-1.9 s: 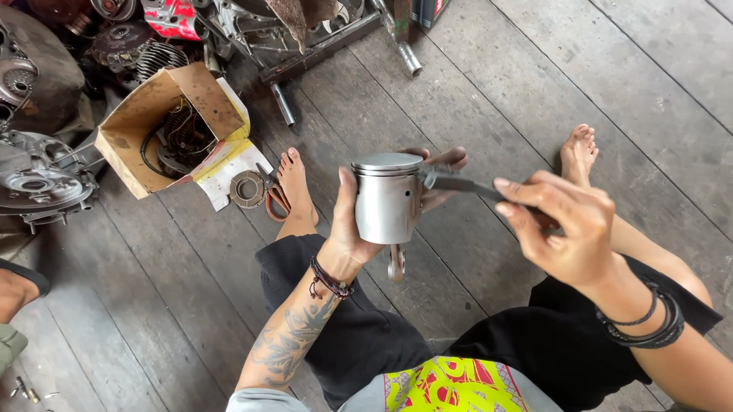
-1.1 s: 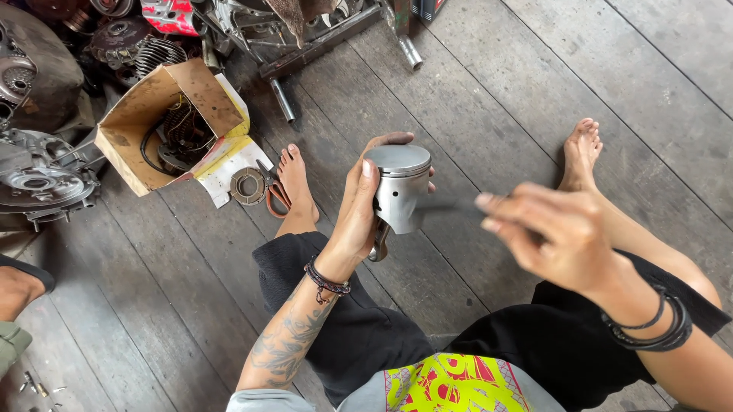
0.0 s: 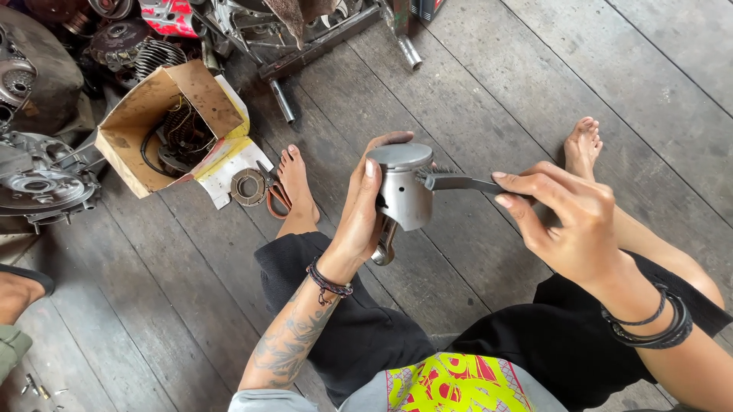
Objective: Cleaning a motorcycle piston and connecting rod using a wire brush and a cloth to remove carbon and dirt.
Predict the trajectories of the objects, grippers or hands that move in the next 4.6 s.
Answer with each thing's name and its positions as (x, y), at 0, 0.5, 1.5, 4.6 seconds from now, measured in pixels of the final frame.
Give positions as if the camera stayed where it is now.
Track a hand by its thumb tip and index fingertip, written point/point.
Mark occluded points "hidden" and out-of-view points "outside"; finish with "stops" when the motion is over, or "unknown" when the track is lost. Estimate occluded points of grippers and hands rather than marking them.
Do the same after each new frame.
silver piston with connecting rod: (402, 192) (406, 174) (393, 173) (413, 233)
black-handled wire brush: (481, 185) (473, 211) (476, 207) hidden
dirty brown cloth: (293, 16) (293, 16) (293, 16) (510, 164)
left hand: (373, 160)/(413, 137) (393, 161)/(394, 126) (372, 164)/(364, 137) (382, 191)/(457, 216)
right hand: (501, 190)/(502, 183) (493, 227)/(490, 207) (500, 218)/(498, 208) (508, 97)/outside

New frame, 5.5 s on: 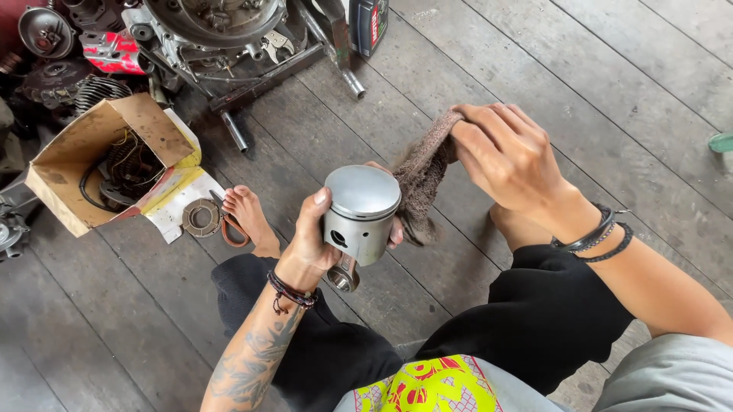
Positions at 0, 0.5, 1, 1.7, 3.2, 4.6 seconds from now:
silver piston with connecting rod: (360, 217) (339, 208) (352, 172) (334, 165) (346, 167) (350, 167)
dirty brown cloth: (424, 172) (425, 137) (441, 171) (398, 239) (426, 248) (419, 181)
left hand: (315, 191)/(392, 176) (295, 183)/(362, 161) (327, 146)/(342, 136) (355, 173)/(313, 149) (347, 168)/(332, 149) (334, 168)/(340, 112)
right hand: (458, 123)/(453, 130) (491, 89)/(475, 80) (463, 152)/(462, 156) (411, 198)/(386, 192) (414, 191)/(388, 190) (371, 218)/(403, 153)

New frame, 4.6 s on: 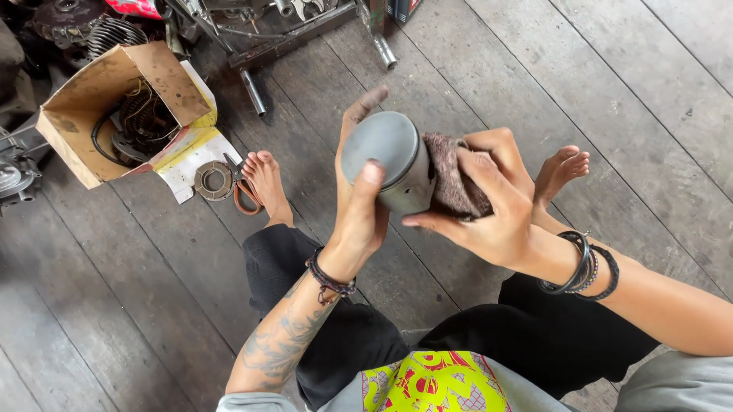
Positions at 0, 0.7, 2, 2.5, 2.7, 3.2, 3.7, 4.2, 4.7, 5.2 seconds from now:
silver piston with connecting rod: (389, 164) (371, 174) (377, 184) (388, 192) (386, 193) (361, 177) (385, 196) (399, 199) (375, 179) (367, 175)
dirty brown cloth: (454, 177) (445, 220) (423, 258) (451, 176) (465, 194) (432, 198) (436, 224) (459, 204) (445, 182) (436, 249)
left hand: (376, 169)/(381, 96) (370, 184)/(376, 138) (330, 138)/(391, 143) (335, 130)/(400, 137) (339, 132)/(410, 159) (333, 167)/(359, 151) (348, 154)/(384, 164) (361, 141)/(417, 157) (357, 156)/(367, 161) (325, 148)/(358, 143)
right hand: (403, 220)/(449, 151) (437, 209)/(417, 189) (422, 214)/(420, 207) (462, 172)/(467, 177) (467, 189)/(482, 194) (434, 217)/(430, 197) (447, 211)/(424, 211) (473, 198)/(458, 192) (435, 203)/(427, 198) (430, 216)/(419, 231)

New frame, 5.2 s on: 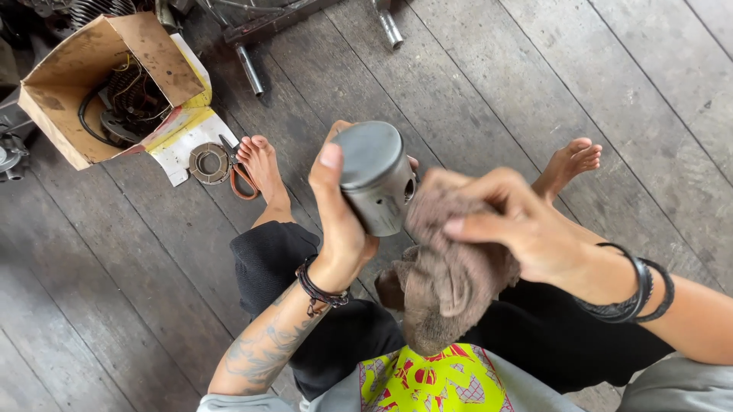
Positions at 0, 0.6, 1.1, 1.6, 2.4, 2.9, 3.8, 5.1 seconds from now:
silver piston with connecting rod: (374, 179) (378, 197) (385, 203) (387, 198) (383, 191) (356, 192) (373, 194) (396, 205)
dirty brown cloth: (449, 265) (475, 239) (461, 257) (451, 234) (447, 217) (481, 278) (447, 235) (451, 263)
left hand: (331, 149)/(365, 142) (331, 145)/(391, 154) (343, 156)/(410, 173) (361, 181)/(403, 163) (365, 175)/(382, 165) (327, 183)/(363, 164) (366, 186)/(379, 165) (386, 155)/(401, 171)
right hand: (445, 229)/(431, 244) (487, 216)/(479, 187) (487, 251)/(475, 232) (466, 256)/(460, 248) (455, 225)/(431, 208) (510, 212)/(505, 226) (448, 227)/(430, 208) (451, 230)/(417, 216)

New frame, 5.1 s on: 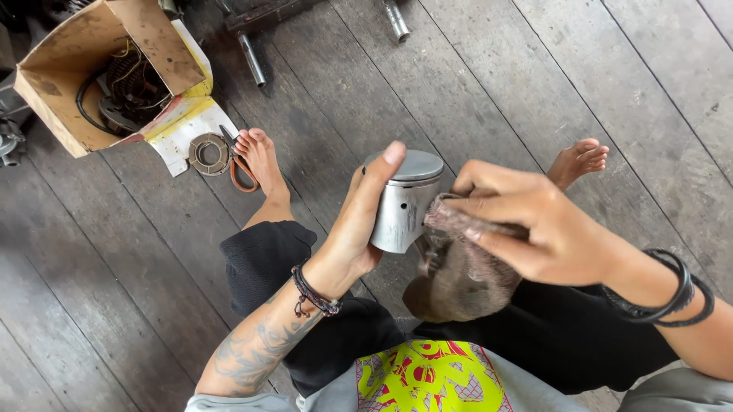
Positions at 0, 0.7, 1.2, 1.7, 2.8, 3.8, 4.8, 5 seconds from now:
silver piston with connecting rod: (404, 201) (382, 166) (349, 170) (330, 177) (340, 168) (392, 147) (412, 156) (413, 171)
black-handled wire brush: (417, 182) (417, 182) (417, 182) (417, 182) (543, 36) (485, 133) (519, 145) (495, 157)
dirty brown cloth: (460, 263) (491, 173) (408, 59) outside stops
left hand: (396, 149)/(409, 166) (330, 118)/(397, 138) (314, 131)/(368, 142) (294, 148)/(349, 151) (276, 148)/(375, 92) (347, 106)/(403, 84) (396, 131)/(422, 122) (411, 137)/(443, 129)
right hand: (462, 229)/(427, 214) (497, 139)/(488, 127) unknown

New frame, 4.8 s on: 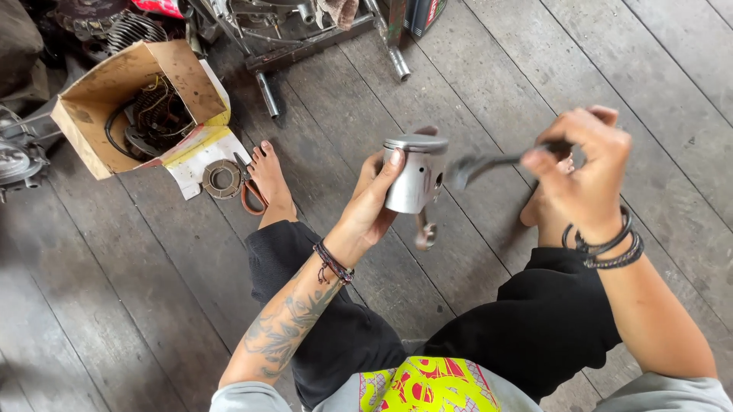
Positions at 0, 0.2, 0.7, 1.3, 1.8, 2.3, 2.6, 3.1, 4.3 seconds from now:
silver piston with connecting rod: (415, 176) (416, 187) (404, 183) (397, 182) (402, 183) (415, 184) (412, 187) (411, 183) (415, 186)
black-handled wire brush: (506, 160) (487, 171) (460, 209) (455, 209) (457, 209) (489, 179) (488, 179) (496, 161) (497, 166)
left hand: (401, 153)/(423, 148) (414, 157)/(442, 152) (375, 142)/(423, 140) (363, 138)/(417, 139) (369, 139)/(418, 139) (393, 160)/(420, 124) (393, 165)/(432, 143) (372, 162)/(413, 124) (375, 169)/(415, 132)
right hand: (526, 160)/(536, 154) (504, 174)/(520, 164) (451, 216)/(489, 199) (454, 218)/(481, 200) (452, 216)/(489, 202) (503, 181)/(518, 176) (498, 180)/(513, 173) (509, 163)/(523, 162) (503, 171)/(515, 168)

